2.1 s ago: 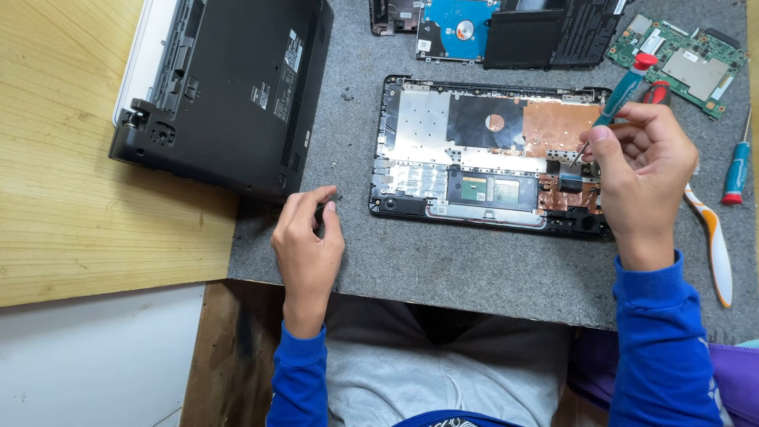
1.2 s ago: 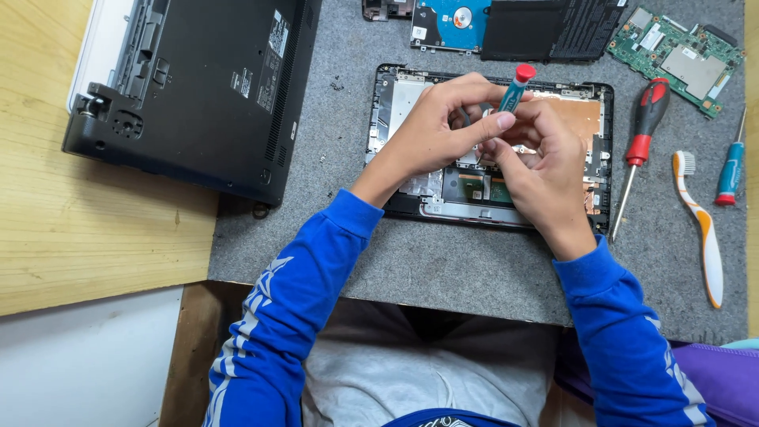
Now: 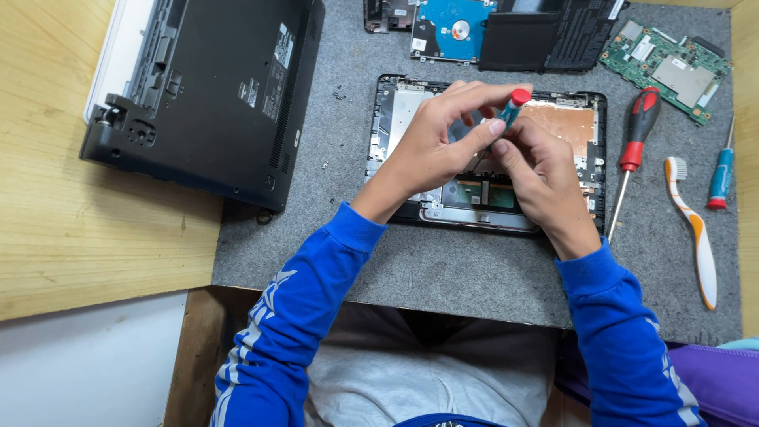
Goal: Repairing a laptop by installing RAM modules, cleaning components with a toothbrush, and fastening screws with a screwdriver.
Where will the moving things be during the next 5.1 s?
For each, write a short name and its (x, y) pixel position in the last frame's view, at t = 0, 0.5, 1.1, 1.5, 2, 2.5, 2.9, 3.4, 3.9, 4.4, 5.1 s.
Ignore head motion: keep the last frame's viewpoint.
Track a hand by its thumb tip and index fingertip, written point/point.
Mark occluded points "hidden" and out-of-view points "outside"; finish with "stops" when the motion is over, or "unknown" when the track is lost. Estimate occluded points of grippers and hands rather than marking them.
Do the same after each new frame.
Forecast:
teal precision screwdriver with red cap: (506, 117) (501, 126) (505, 128) (505, 124) (535, 116) (511, 124) (508, 125) (506, 127) (522, 117) (506, 124) (506, 124)
left hand: (501, 125)/(523, 90) (515, 136)/(510, 126) (515, 136)/(511, 126) (511, 140)/(526, 106) (495, 111)/(503, 98) (508, 137)/(521, 112) (508, 139)/(518, 118) (507, 138)/(516, 121) (509, 135)/(513, 108) (481, 141)/(510, 112) (503, 141)/(516, 119)
right hand: (497, 140)/(488, 141) (492, 147)/(480, 148) (492, 153)/(477, 147) (495, 145)/(483, 139) (510, 138)/(516, 122) (486, 150)/(489, 131) (488, 149)/(490, 132) (488, 151)/(489, 137) (504, 142)/(499, 129) (492, 144)/(489, 125) (488, 143)/(484, 130)

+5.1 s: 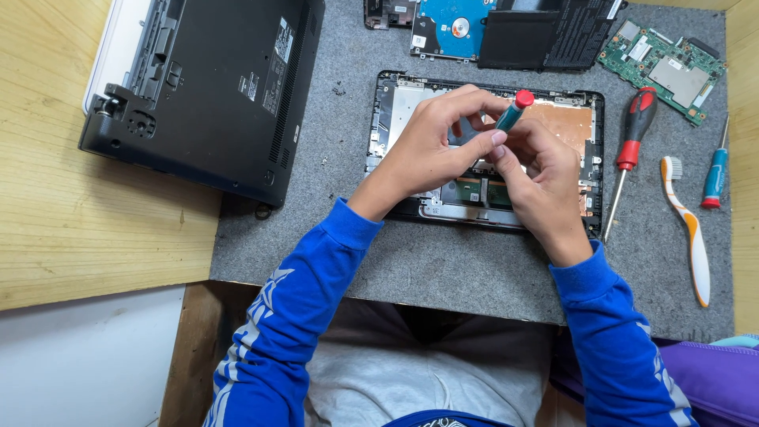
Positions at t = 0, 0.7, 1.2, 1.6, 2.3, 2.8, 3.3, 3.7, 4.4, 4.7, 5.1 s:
teal precision screwdriver with red cap: (506, 121) (533, 129) (548, 127) (537, 130) (499, 115) (484, 113) (480, 109) (455, 121) (484, 128) (466, 121) (478, 127)
left hand: (504, 137)/(517, 116) (498, 125)/(507, 104) (465, 152)/(494, 123) (324, 194)/(342, 174) (381, 112)/(396, 95) (483, 121)/(500, 96) (482, 118)/(499, 78) (492, 124)/(440, 121) (506, 128)/(480, 126) (506, 127)/(490, 106) (499, 139)/(475, 115)
right hand: (489, 140)/(484, 127) (498, 140)/(504, 120) (513, 132)/(521, 117) (504, 142)/(510, 127) (467, 133)/(477, 117) (458, 133)/(464, 126) (460, 140)/(465, 139) (446, 147)/(470, 141) (459, 140)/(464, 143) (460, 143)/(456, 159) (464, 143)/(457, 131)

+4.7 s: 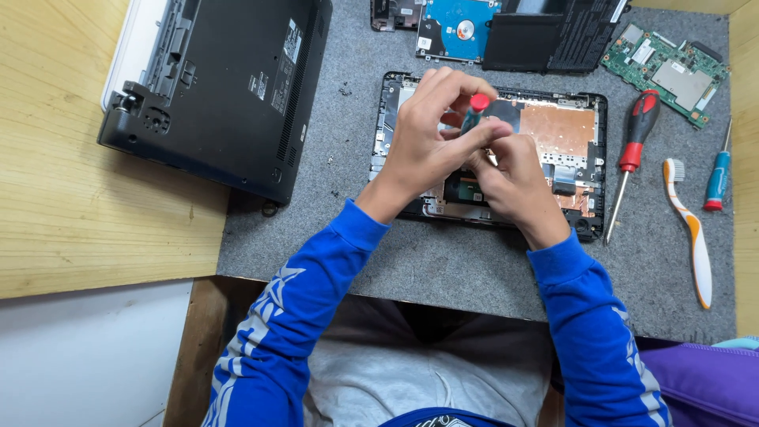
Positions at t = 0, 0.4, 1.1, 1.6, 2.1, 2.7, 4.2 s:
teal precision screwdriver with red cap: (470, 120) (481, 126) (460, 125) (463, 127) (488, 112) (483, 116) (589, 90)
left hand: (508, 126)/(493, 105) (502, 138)/(478, 114) (494, 129)/(465, 114) (496, 142)/(468, 107) (487, 116)/(492, 89) (484, 118)/(494, 99) (466, 146)/(462, 148)
right hand: (463, 142)/(459, 158) (467, 142)/(461, 130) (452, 150)/(465, 126) (446, 145)/(449, 138) (463, 140)/(460, 120) (461, 141)/(455, 122) (552, 103)/(551, 88)

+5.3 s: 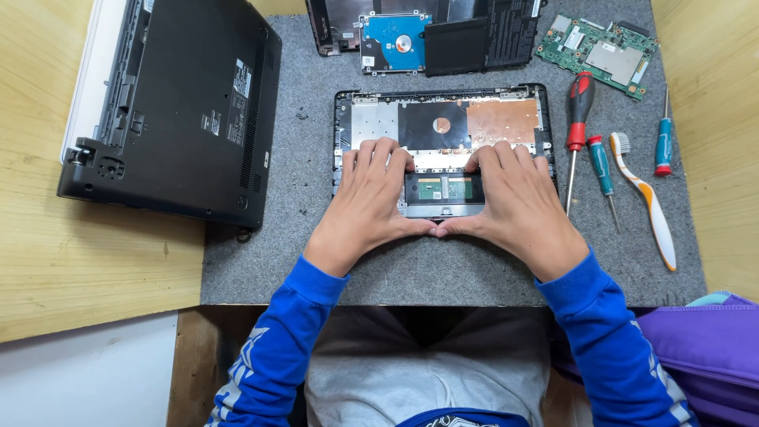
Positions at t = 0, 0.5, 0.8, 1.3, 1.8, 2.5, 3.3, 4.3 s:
white and orange toothbrush: (646, 196) (646, 196) (646, 196) (646, 196) (651, 188) (467, 231) (509, 229) (455, 118)
black touchpad module with green circuit board: (445, 189) (445, 189) (445, 187) (448, 148) (407, 90) (429, 115) (424, 110) (406, 79)
left hand: (442, 233)/(407, 177) (437, 236)/(405, 174) (443, 214)/(413, 166) (437, 157)/(421, 142) (388, 88)/(377, 107) (416, 110)/(397, 121) (403, 99)/(395, 112) (354, 79)/(384, 64)
right hand: (431, 236)/(471, 173) (435, 237)/(471, 174) (467, 187)/(468, 171) (508, 134)/(511, 107) (656, 216)/(655, 207) (482, 258)/(481, 256) (524, 249)/(524, 242) (469, 126)/(468, 129)

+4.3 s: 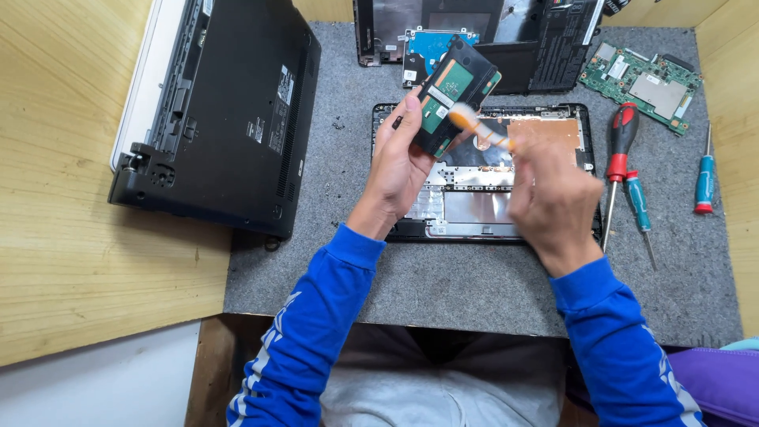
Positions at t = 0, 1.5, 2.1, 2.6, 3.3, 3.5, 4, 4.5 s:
white and orange toothbrush: (508, 144) (491, 177) (468, 186) (498, 170) (492, 164) (450, 202) (448, 204) (525, 172)
black touchpad module with green circuit board: (452, 97) (456, 163) (427, 143) (419, 136) (427, 141) (432, 139) (417, 135) (427, 141)
left hand: (412, 97)/(439, 83) (461, 119)/(473, 86) (415, 120)/(453, 62) (403, 123)/(431, 51) (419, 128)/(450, 59) (419, 124)/(456, 59) (398, 127)/(428, 55) (421, 125)/(447, 71)
right hand: (522, 152)/(519, 155) (489, 185)/(488, 149) (472, 196)/(470, 183) (505, 177)/(500, 162) (499, 174)/(498, 157) (457, 207)/(454, 187) (454, 208)/(448, 187) (526, 184)/(528, 156)

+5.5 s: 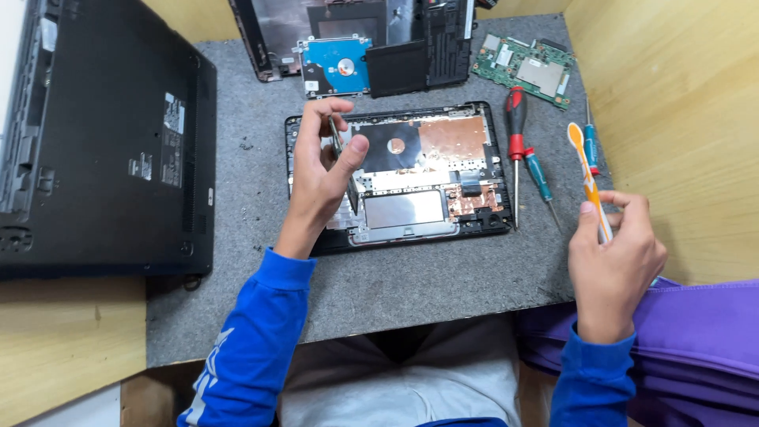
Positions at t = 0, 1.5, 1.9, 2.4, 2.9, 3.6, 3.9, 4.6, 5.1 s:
white and orange toothbrush: (591, 190) (566, 174) stops
black touchpad module with green circuit board: (343, 164) (386, 150) (391, 164) (397, 189) (404, 202) stops
left hand: (362, 139)/(351, 112) (377, 145)/(371, 116) (381, 153)/(375, 115) (372, 149)/(373, 134) (378, 185)/(384, 182) (380, 194)/(379, 189) (376, 189)/(378, 189) (378, 193)/(377, 188) (397, 268)/(379, 189)
right hand: (591, 206)/(603, 201) (407, 178)/(418, 172) (415, 159)/(421, 125) (415, 169)/(406, 158) (418, 185)/(410, 175) (417, 190)/(412, 180) (418, 187)/(410, 171) (418, 184)/(413, 178) (414, 187)/(413, 182)

